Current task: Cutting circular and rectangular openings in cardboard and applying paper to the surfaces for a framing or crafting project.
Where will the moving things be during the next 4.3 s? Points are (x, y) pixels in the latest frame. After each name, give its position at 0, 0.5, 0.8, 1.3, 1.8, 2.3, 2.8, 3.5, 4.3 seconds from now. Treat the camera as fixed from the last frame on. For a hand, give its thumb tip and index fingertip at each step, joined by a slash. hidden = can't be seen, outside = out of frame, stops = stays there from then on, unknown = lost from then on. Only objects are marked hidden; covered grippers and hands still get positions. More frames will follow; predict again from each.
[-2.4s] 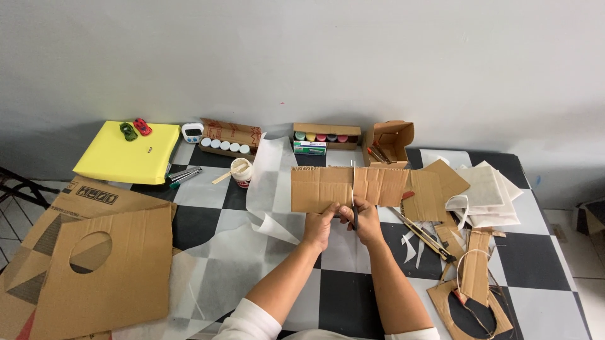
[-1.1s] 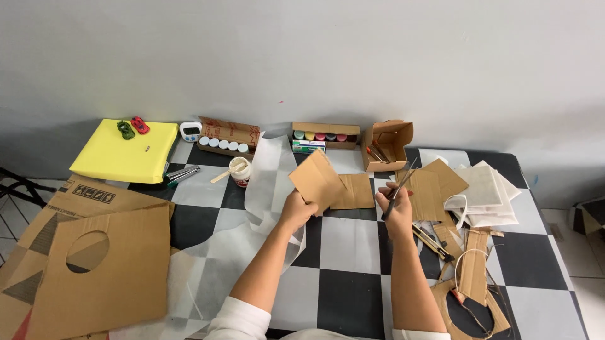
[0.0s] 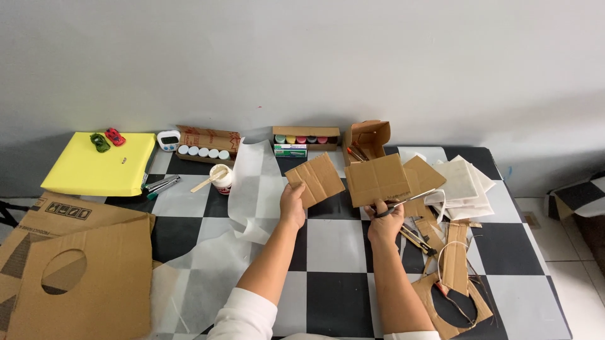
black-handled scissors: (401, 203) (370, 190) (382, 190) (375, 185) (372, 187) (356, 211) (338, 214) stops
longer cardboard rectangle: (316, 179) (324, 186) (328, 194) (327, 195) (329, 195) (310, 181) (309, 180) (307, 182) (313, 184)
creased cardboard rectangle: (377, 180) (332, 183) (328, 196) (327, 198) (330, 198) (304, 182) (302, 181) (300, 183) (306, 185)
left hand: (307, 183)/(301, 175) (307, 192)/(310, 183) (307, 196)/(309, 191) (309, 199)/(311, 194) (310, 198)/(310, 195) (285, 187)/(287, 184) (283, 185)/(284, 175) (282, 186)/(284, 183) (286, 190)/(288, 182)
right hand: (374, 198)/(387, 199) (343, 201)/(353, 195) (360, 191)/(375, 181) (352, 190)/(365, 179) (350, 195)/(361, 184) (344, 222)/(347, 210) (325, 229)/(329, 221) stops

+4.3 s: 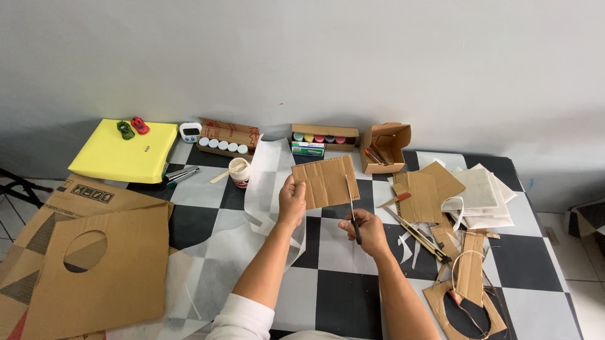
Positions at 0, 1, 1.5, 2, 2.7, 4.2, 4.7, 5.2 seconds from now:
black-handled scissors: (353, 211) (355, 210) (357, 208) (358, 206) (360, 206) (461, 214) (451, 206) (457, 214)
longer cardboard rectangle: (328, 182) (330, 183) (332, 186) (334, 188) (334, 192) (424, 237) (414, 234) (414, 234)
creased cardboard rectangle: (321, 183) (324, 184) (327, 187) (328, 189) (330, 193) (426, 234) (416, 230) (416, 230)
left hand: (301, 186)/(303, 179) (303, 186)/(307, 178) (305, 189)/(309, 183) (307, 188)/(310, 181) (308, 194)/(310, 193) (386, 232)/(383, 226) (381, 224)/(380, 217) (393, 206)/(394, 204)
right hand: (338, 225)/(345, 222) (340, 222)/(346, 219) (340, 220)/(348, 217) (341, 218)/(350, 213) (342, 216)/(353, 202) (441, 224)/(453, 221) (437, 210)/(448, 207) (418, 212)/(437, 212)

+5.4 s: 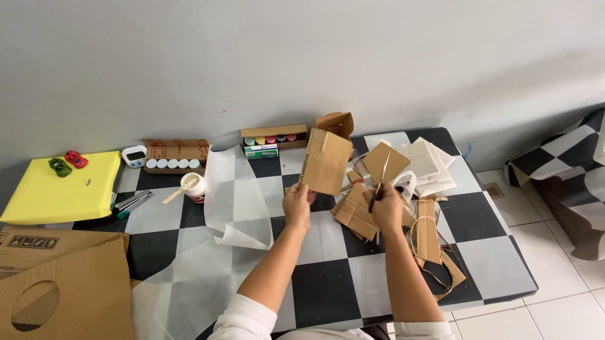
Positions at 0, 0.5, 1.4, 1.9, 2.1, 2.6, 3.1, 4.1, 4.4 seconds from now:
black-handled scissors: (380, 183) (382, 185) (351, 184) (346, 185) (343, 185) (341, 177) (346, 178) (332, 198) (315, 207)
cardboard piece with printed edge: (326, 161) (300, 195) (306, 188) (306, 188) (305, 189) (307, 188) (298, 189) (277, 181) (278, 181)
left hand: (306, 183)/(310, 181) (272, 189)/(277, 186) (281, 191)/(282, 180) (282, 189)/(282, 178) (282, 190)/(282, 179) (286, 191)/(286, 180) (273, 193)/(273, 182) (251, 187)/(251, 180) (253, 184)/(254, 179)
right hand: (363, 195)/(373, 188) (391, 202)/(385, 190) (327, 189)/(339, 186) (325, 189)/(337, 186) (324, 188)/(336, 184) (325, 188)/(336, 181) (325, 187)/(339, 178) (317, 209)/(321, 197) (303, 221)/(308, 213)

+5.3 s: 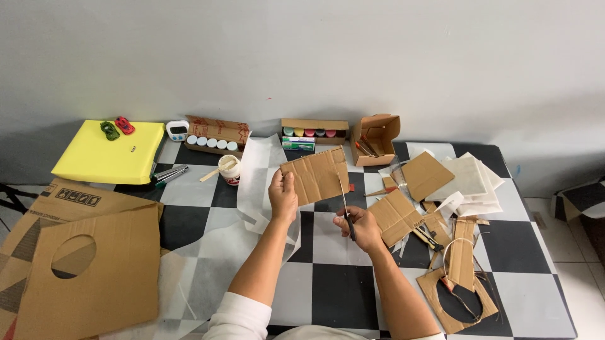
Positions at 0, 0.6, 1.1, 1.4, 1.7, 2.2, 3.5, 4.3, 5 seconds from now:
black-handled scissors: (345, 206) (348, 206) (348, 207) (350, 208) (350, 206) (350, 206) (356, 207) (357, 206) (359, 210)
cardboard piece with printed edge: (315, 177) (318, 179) (319, 180) (319, 180) (321, 184) (322, 185) (329, 189) stops
left hand: (289, 174)/(291, 169) (291, 177)/(291, 169) (292, 178)/(292, 170) (294, 178)/(294, 169) (295, 180)/(296, 174) (296, 180)/(298, 175) (303, 182)/(306, 177) stops

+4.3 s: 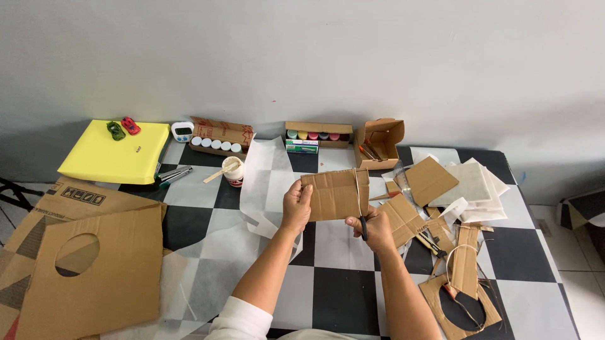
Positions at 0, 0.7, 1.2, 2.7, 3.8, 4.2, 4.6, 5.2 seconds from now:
black-handled scissors: (361, 210) (363, 214) (360, 208) (359, 207) (451, 189) (433, 191) (430, 200) (395, 217)
cardboard piece with printed edge: (335, 195) (332, 194) (335, 196) (333, 197) (399, 216) stops
plain cardboard strip: hidden hidden hidden hidden (361, 210) (356, 205) (356, 212) (344, 196)
left hand: (309, 186)/(312, 179) (305, 186)/(309, 180) (308, 189)/(311, 182) (307, 192)/(310, 185) (359, 211)/(363, 194) (354, 203)/(356, 199) (356, 218)/(357, 207) (337, 200)/(336, 189)
right hand: (342, 219)/(353, 218) (345, 232)/(351, 216) (343, 218)/(353, 212) (345, 220)/(353, 217) (441, 196)/(451, 191) (426, 210)/(438, 196) (426, 220)/(435, 203) (397, 239)/(403, 214)

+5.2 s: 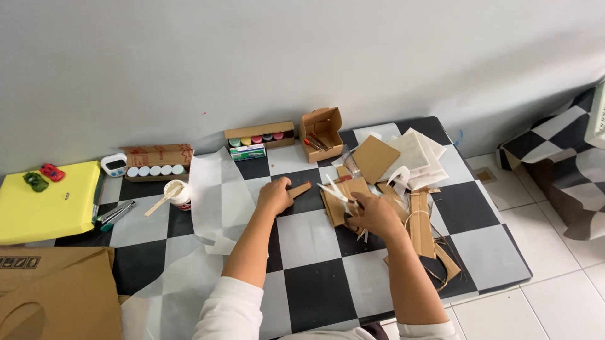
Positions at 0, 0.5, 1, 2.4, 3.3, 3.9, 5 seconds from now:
black-handled scissors: (347, 201) (389, 180) (386, 190) stops
cardboard piece with printed edge: (344, 200) (344, 200) (344, 200) (344, 200) (344, 200) (301, 182) (277, 210)
translucent white paper sheet: (216, 243) (216, 243) (216, 243) (211, 252) (226, 238) (227, 232) (223, 230)
cardboard strip with red print: (296, 190) (312, 183) (340, 181) (334, 180) stops
plain cardboard strip: (298, 192) (305, 180) (338, 184) (332, 186) stops
left hand: (292, 197)/(289, 186) (312, 190)/(300, 191) (350, 183)/(355, 190) (216, 262)/(202, 250) (245, 237)/(226, 218) (240, 231)/(221, 213) (271, 237)/(269, 190)
right hand: (352, 222)/(353, 196) (383, 199)/(396, 189) (397, 196)/(398, 194) (242, 270)/(250, 264) (305, 215)/(306, 189) (306, 200)/(301, 202) (314, 210)/(314, 204)

